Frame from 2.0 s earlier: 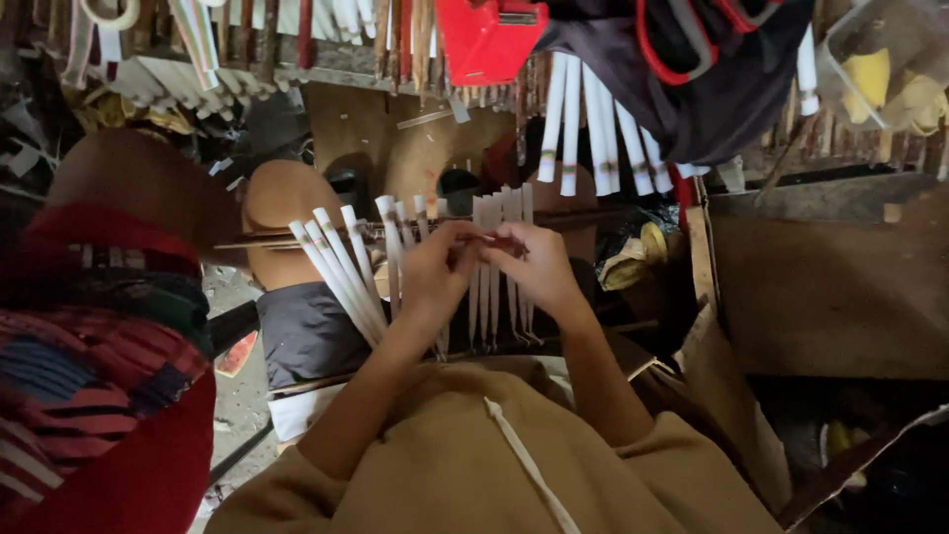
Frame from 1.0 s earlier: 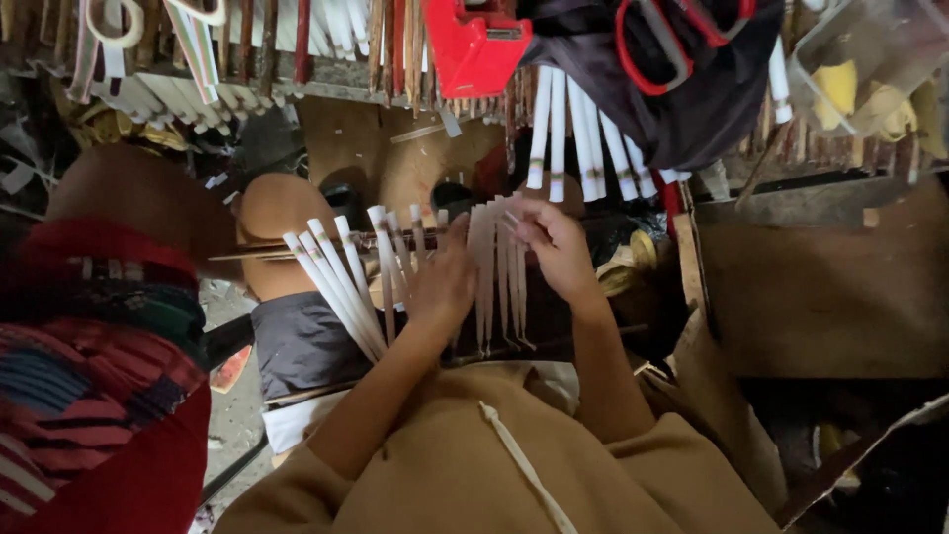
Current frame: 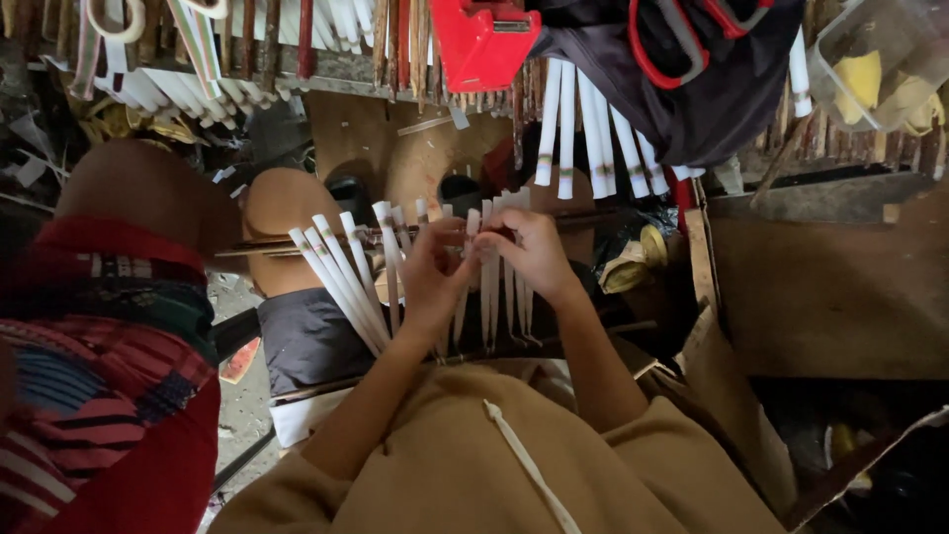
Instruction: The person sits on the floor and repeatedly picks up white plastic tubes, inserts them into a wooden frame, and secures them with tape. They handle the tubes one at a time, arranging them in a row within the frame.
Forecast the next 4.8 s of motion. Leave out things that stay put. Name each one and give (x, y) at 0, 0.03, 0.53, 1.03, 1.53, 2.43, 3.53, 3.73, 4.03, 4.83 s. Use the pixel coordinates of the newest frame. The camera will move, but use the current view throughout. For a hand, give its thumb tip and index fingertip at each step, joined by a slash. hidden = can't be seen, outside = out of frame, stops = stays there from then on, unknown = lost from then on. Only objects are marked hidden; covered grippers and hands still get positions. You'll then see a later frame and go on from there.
wooden stick strung with white tubes: (437, 285) (437, 284) (439, 283) (438, 288) (436, 293) (426, 294) (422, 309) (423, 304) (433, 288) (444, 285)
left hand: (484, 250)/(459, 225) (481, 251)/(452, 224) (482, 258)/(475, 241) (482, 285)/(467, 255) (458, 280)/(476, 275) (394, 238)/(403, 236) (331, 235)/(357, 214) (322, 243)/(365, 224) (481, 263)/(471, 244) (507, 259)/(484, 229)
right hand: (476, 236)/(482, 230) (475, 236)/(481, 230) (480, 239)/(485, 228) (460, 255)/(461, 245) (413, 301)/(411, 205) (538, 10)/(536, 20) (358, 274)/(383, 275) (376, 274)/(388, 262) (525, 225)/(522, 225) (482, 239)/(496, 227)

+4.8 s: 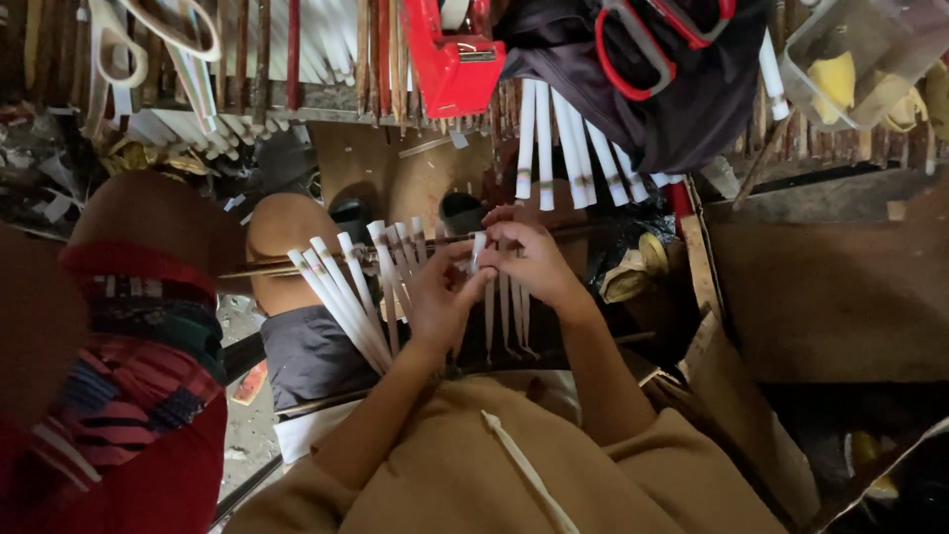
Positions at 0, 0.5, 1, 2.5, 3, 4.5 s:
left hand: (496, 272)/(474, 244) (471, 285)/(465, 269) (356, 232)/(369, 197) (502, 265)/(508, 254) (496, 291)/(484, 268) (437, 271)/(449, 266)
right hand: (470, 254)/(484, 242) (464, 268)/(478, 261) (409, 283)/(406, 211) (503, 253)/(508, 237) (487, 266)/(490, 252) (459, 4)/outside

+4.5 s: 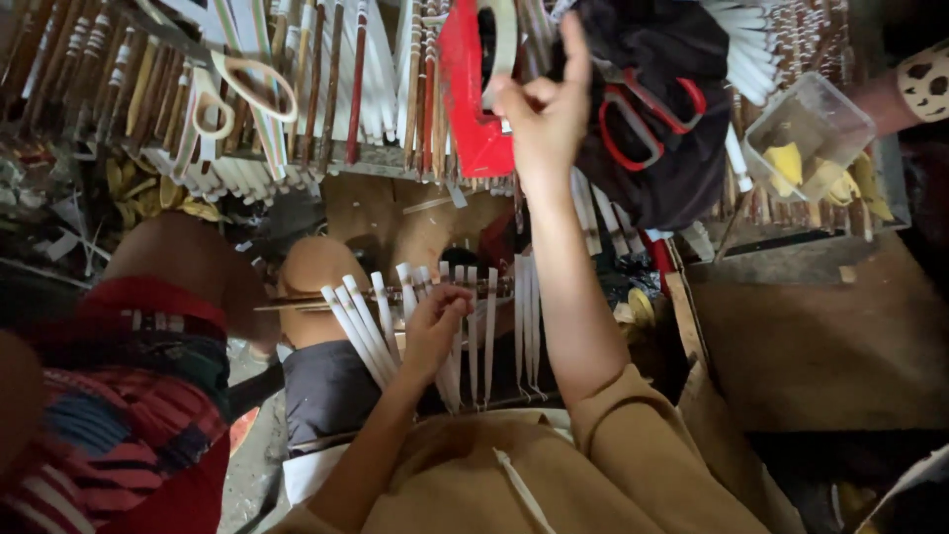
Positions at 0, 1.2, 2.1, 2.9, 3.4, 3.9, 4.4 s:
wooden stick strung with white tubes: (445, 341) (455, 340) (457, 328) (462, 328) (466, 334) (465, 334) (452, 332)
left hand: (460, 302)/(470, 298) (459, 285)/(470, 274) (533, 300)/(531, 293) (518, 326)/(531, 313) (443, 265)/(449, 230) (442, 270)/(470, 269) (538, 314)/(548, 261)
right hand: (503, 81)/(569, 19) (488, 289)/(492, 292) (528, 285)/(538, 275) (493, 334)/(514, 240) (446, 312)/(456, 245) (482, 301)/(487, 256) (590, 280)/(587, 276)

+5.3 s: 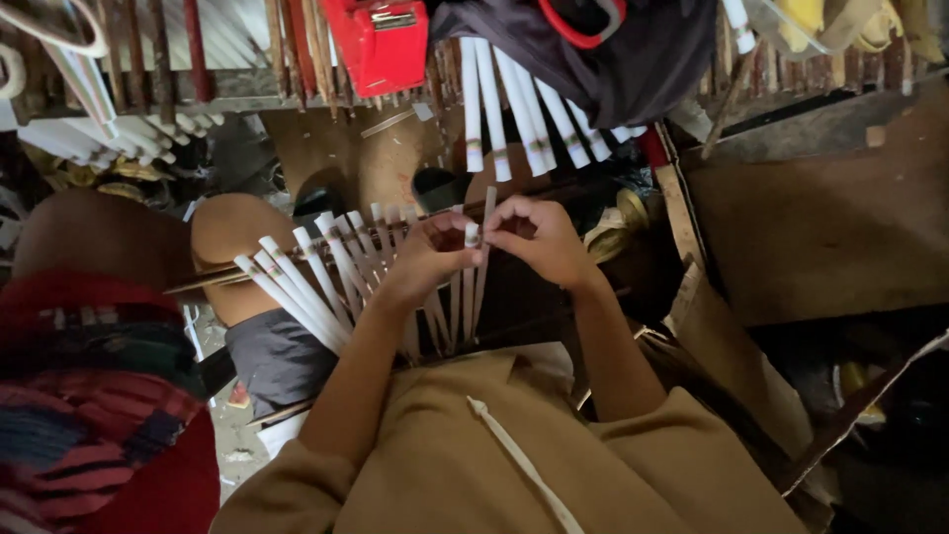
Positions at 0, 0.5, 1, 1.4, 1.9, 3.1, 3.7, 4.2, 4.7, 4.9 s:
wooden stick strung with white tubes: (393, 291) (387, 292) (396, 302) (390, 304) (365, 325) (398, 281) (391, 288) (395, 294) (341, 307) (284, 317)
small piece of tape: hidden hidden hidden (456, 101) (326, 244) (515, 222) (476, 241) hidden hidden hidden
left hand: (489, 258)/(476, 226) (461, 250)/(481, 238) (396, 246)/(404, 242) (369, 242)/(361, 229) (297, 235)/(321, 208) (499, 245)/(493, 218) (500, 272)/(484, 244) (481, 268)/(492, 250) (194, 327)/(214, 322) (184, 331)/(107, 258)
right hand: (480, 241)/(483, 232) (435, 272)/(440, 202) outside/(369, 19) (412, 77)/(447, 102) (317, 283)/(356, 292) (522, 221)/(524, 208) (484, 246)/(486, 239) (448, 286)/(460, 206) (491, 343)/(507, 344) (482, 312)/(522, 330)

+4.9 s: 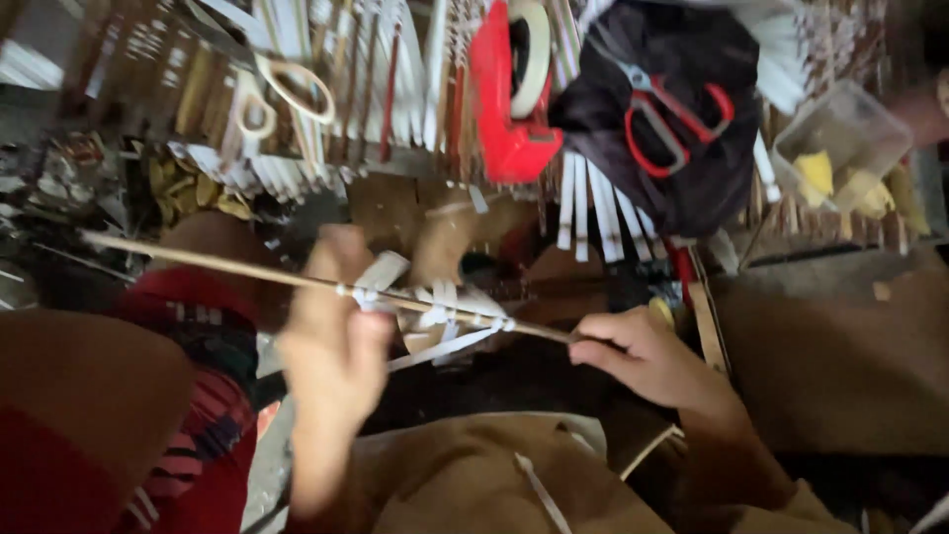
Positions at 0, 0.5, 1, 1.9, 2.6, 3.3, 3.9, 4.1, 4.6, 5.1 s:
wooden stick strung with white tubes: (427, 311) (338, 139) (467, 10) (412, 4) (369, 23) (372, 40) hidden hidden hidden hidden
wooden stick strung with white tubes: hidden hidden hidden hidden hidden hidden hidden (457, 302) (474, 315) (478, 352)
left hand: (379, 298)/(339, 240) (334, 272)/(341, 253) (409, 288)/(416, 284) (410, 286)/(418, 283) (422, 286)/(425, 282) (417, 282)/(423, 281) (402, 291)/(391, 289) (378, 300)/(380, 305) (415, 372)/(405, 374) (419, 328)/(411, 302)
right hand: (565, 344)/(593, 367) (444, 217)/(409, 221) (530, 32)/(506, 16) (414, 29)/(401, 35) (364, 18)/(356, 43) (351, 39)/(398, 30) (477, 217)/(471, 243) (515, 287)/(525, 275) (573, 374)/(584, 373) (591, 178)/(587, 150)

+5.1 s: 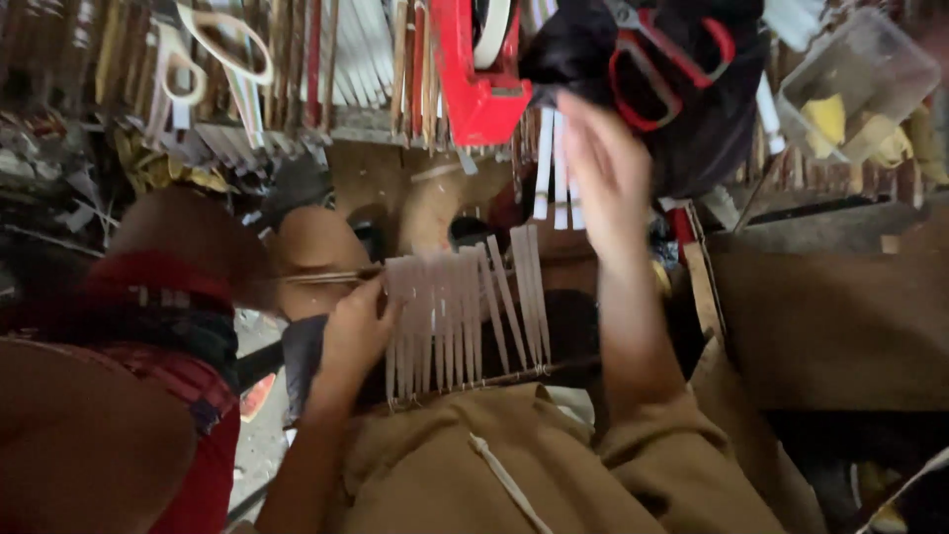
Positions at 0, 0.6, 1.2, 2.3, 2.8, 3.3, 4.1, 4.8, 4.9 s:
small piece of tape: hidden hidden (537, 134) (381, 252) (393, 269) (380, 279) (359, 306) (332, 284) (337, 276)
left hand: (399, 301)/(390, 273) (377, 280)/(374, 304) (377, 278)/(378, 296) (345, 262)/(353, 263) (397, 298)/(377, 272) (400, 298)/(379, 278) (357, 300)/(365, 279) (282, 282)/(315, 268) (288, 284)/(322, 267)
right hand: (570, 130)/(565, 96) (508, 119)/(526, 148) (517, 111)/(573, 50) (392, 263)/(400, 269) (404, 272)/(416, 269) (377, 290)/(392, 275) (326, 347)/(319, 222) (322, 319)/(303, 257) (334, 303)/(328, 275)

